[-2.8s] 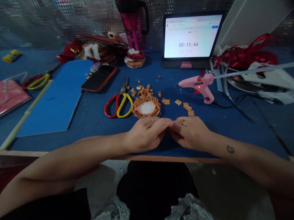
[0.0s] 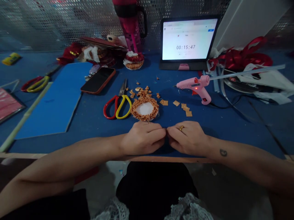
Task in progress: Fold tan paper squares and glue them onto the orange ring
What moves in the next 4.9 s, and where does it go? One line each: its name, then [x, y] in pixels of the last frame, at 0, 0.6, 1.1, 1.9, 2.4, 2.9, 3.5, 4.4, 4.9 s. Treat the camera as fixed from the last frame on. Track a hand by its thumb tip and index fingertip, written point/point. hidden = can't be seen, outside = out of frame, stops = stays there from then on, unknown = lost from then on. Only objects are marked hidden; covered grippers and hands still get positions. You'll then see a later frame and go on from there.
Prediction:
folded tan paper piece: hidden hidden hidden [168, 125] hidden hidden [138, 82] [156, 107] [155, 124]
left hand: [164, 135]/[160, 138] [164, 135]/[160, 138] [164, 135]/[160, 139] [164, 128]/[166, 126] [163, 133]/[165, 131] [164, 134]/[163, 134] [137, 84]/[138, 85] [157, 101]/[162, 101] [151, 95]/[152, 95]
right hand: [171, 135]/[171, 136] [170, 134]/[170, 136] [170, 134]/[172, 136] [172, 128]/[171, 127] [172, 133]/[169, 132] [172, 134]/[169, 134] [175, 122]/[182, 125] [165, 133]/[153, 120] [171, 124]/[163, 125]

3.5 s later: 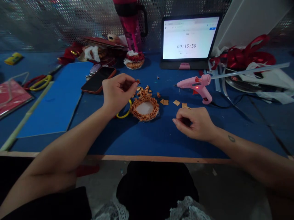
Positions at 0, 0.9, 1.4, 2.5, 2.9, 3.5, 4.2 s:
folded tan paper piece: [137, 81] [156, 107] [155, 123] hidden hidden hidden hidden
left hand: [136, 83]/[138, 85] [156, 100]/[161, 100] [151, 94]/[152, 94] [169, 131]/[169, 128] [169, 133]/[170, 132] [135, 81]/[138, 78] [135, 80]/[138, 79]
right hand: [175, 121]/[182, 125] [164, 132]/[153, 120] [171, 124]/[162, 125] [178, 126]/[172, 133] [179, 125]/[174, 132] [186, 118]/[189, 127] [192, 134]/[191, 134]

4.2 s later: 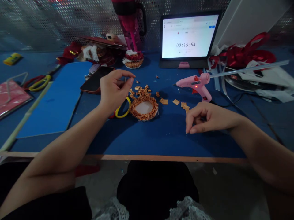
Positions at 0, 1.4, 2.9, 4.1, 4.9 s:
pink hot glue gun: [196, 83] [196, 83] [196, 83] [198, 106] [197, 108]
tan paper square: [165, 101] [172, 113] [171, 121] stops
left hand: [133, 79]/[137, 78] [166, 146]/[167, 139] [166, 137]/[170, 129] [166, 141]/[171, 132] [166, 141]/[172, 132]
right hand: [191, 133]/[190, 133] [177, 112]/[177, 112] [206, 95]/[209, 92] [203, 118]/[214, 113] [206, 119]/[204, 117]

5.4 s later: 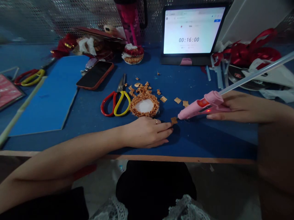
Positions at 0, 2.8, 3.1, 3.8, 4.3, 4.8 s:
pink hot glue gun: [204, 106] [225, 68] [207, 80] stops
right hand: [211, 118]/[224, 117] [212, 85]/[214, 84] [201, 91]/[204, 91] unknown

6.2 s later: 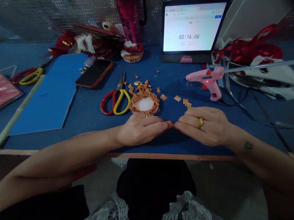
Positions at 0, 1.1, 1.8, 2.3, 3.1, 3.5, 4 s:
tan paper square: [170, 125] [169, 121] [170, 123] [170, 123] [169, 122] [169, 121] [169, 119]
right hand: [181, 126]/[179, 126] [178, 118]/[176, 116] [176, 122]/[175, 123] [176, 123]/[173, 124] [176, 125]/[169, 123] [173, 126]/[168, 124] [175, 123]/[171, 123]

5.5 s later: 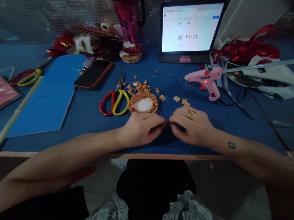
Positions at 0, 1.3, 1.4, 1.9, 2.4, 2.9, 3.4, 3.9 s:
pink hot glue gun: [205, 78] [205, 78] [205, 78] [205, 78] [205, 78] [205, 78] [216, 76] [203, 102]
tan paper square: [167, 122] hidden hidden [168, 123] [166, 117] [164, 114] [162, 111] [160, 109]
left hand: [163, 124]/[165, 125] [162, 130]/[162, 134] [162, 130]/[163, 135] [163, 126]/[169, 126] [162, 119]/[164, 118] [160, 116]/[162, 115] [158, 113]/[159, 112] [157, 111]/[156, 112]
right hand: [174, 125]/[171, 124] [172, 129]/[168, 131] [171, 129]/[168, 130] [175, 127]/[172, 126] [190, 105]/[198, 111] [213, 91]/[217, 86] [205, 89]/[203, 89] [200, 115]/[192, 110]

